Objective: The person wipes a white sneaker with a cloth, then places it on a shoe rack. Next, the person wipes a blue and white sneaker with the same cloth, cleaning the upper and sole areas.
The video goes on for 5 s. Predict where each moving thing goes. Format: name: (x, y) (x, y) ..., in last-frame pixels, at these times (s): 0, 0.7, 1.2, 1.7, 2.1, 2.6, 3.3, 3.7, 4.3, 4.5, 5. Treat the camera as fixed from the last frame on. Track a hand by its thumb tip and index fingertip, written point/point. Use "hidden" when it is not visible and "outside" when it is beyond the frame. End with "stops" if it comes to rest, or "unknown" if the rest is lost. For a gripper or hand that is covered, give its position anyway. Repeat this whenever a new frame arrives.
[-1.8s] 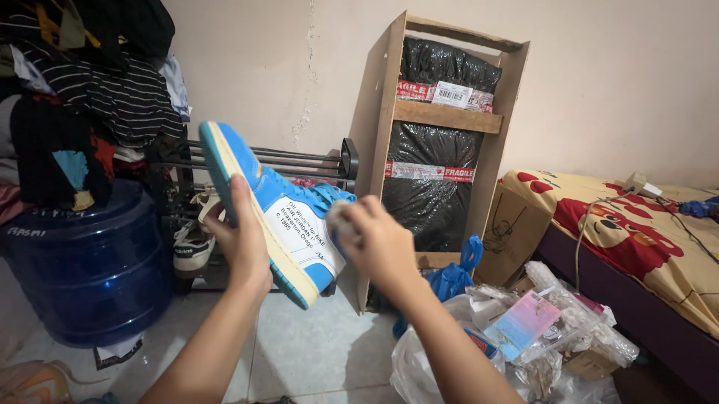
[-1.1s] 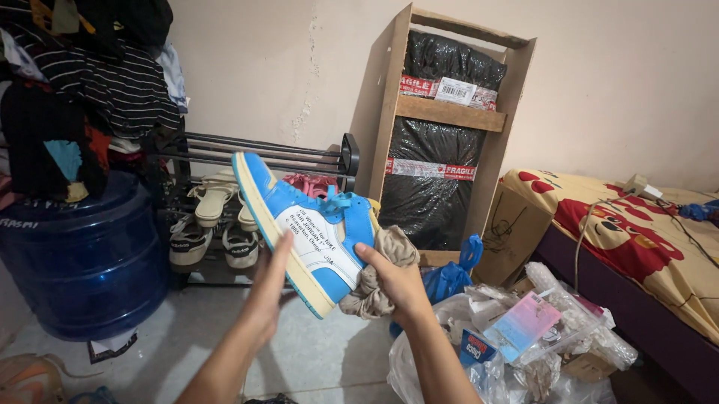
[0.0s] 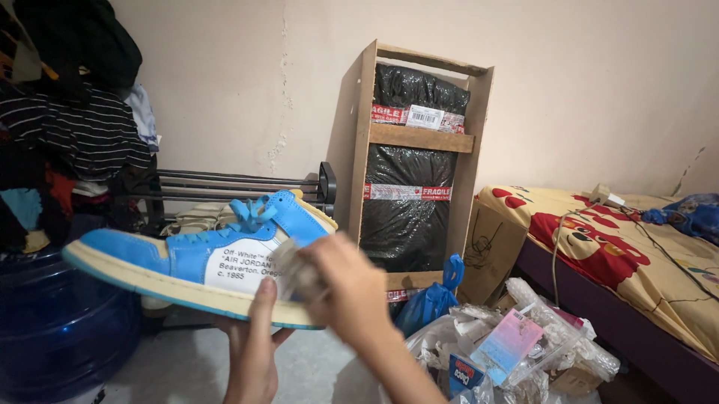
blue and white high-top sneaker: (219, 265) (252, 262) (298, 281) (306, 265) (296, 268) (276, 255) (274, 263) (269, 269) (249, 268) (246, 263) (253, 264)
crumpled beige cloth: (297, 273) (351, 312) (357, 286) (345, 252) (316, 245) (292, 252) (311, 251) (335, 252) (327, 257) (288, 290) (310, 279)
left hand: (263, 288)/(248, 274) (255, 282)/(284, 272) (258, 291)/(322, 313) (313, 312)/(257, 255) (318, 316)/(257, 263) (287, 305)/(273, 288) (282, 300)/(265, 291) (268, 313)/(238, 300) (251, 304)/(229, 293) (246, 306)/(227, 291) (255, 303)/(234, 298)
right hand: (303, 276)/(301, 250) (337, 296)/(355, 272) (330, 297)/(337, 209) (330, 247)/(346, 231) (315, 260)/(327, 227) (309, 262)/(309, 220) (300, 262)/(312, 248) (328, 259)/(331, 242) (314, 262)/(323, 245) (289, 326)/(290, 297) (302, 289)/(303, 269)

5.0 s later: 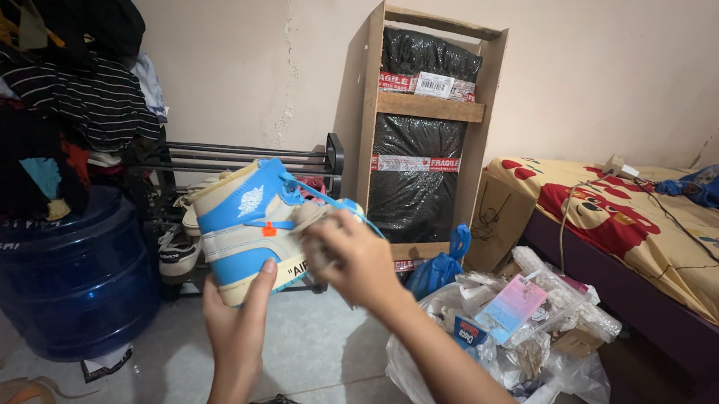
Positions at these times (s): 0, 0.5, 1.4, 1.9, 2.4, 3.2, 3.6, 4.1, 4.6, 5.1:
blue and white high-top sneaker: (264, 228) (267, 222) (280, 247) (281, 221) (277, 217) (261, 226) (275, 231) (270, 231) (254, 207) (257, 209)
crumpled beige cloth: (320, 241) (321, 228) (296, 243) (283, 246) (288, 235) (317, 223) (363, 230) (356, 226) (315, 204) (305, 190)
left hand: (267, 263)/(247, 260) (273, 255)/(248, 253) (292, 286)/(273, 272) (272, 260)/(258, 253) (262, 260)/(252, 246) (252, 256)/(235, 241) (267, 266)/(246, 246) (262, 270)/(235, 240) (265, 246)/(230, 228) (256, 243)/(234, 225)
right hand: (313, 250)/(313, 231) (309, 232)/(315, 208) (300, 245)/(301, 224) (293, 280)/(290, 250) (285, 267)/(285, 245) (309, 239)/(308, 219) (347, 220)/(347, 206) (337, 221)/(336, 205) (304, 195)/(313, 180) (300, 205)/(304, 185)

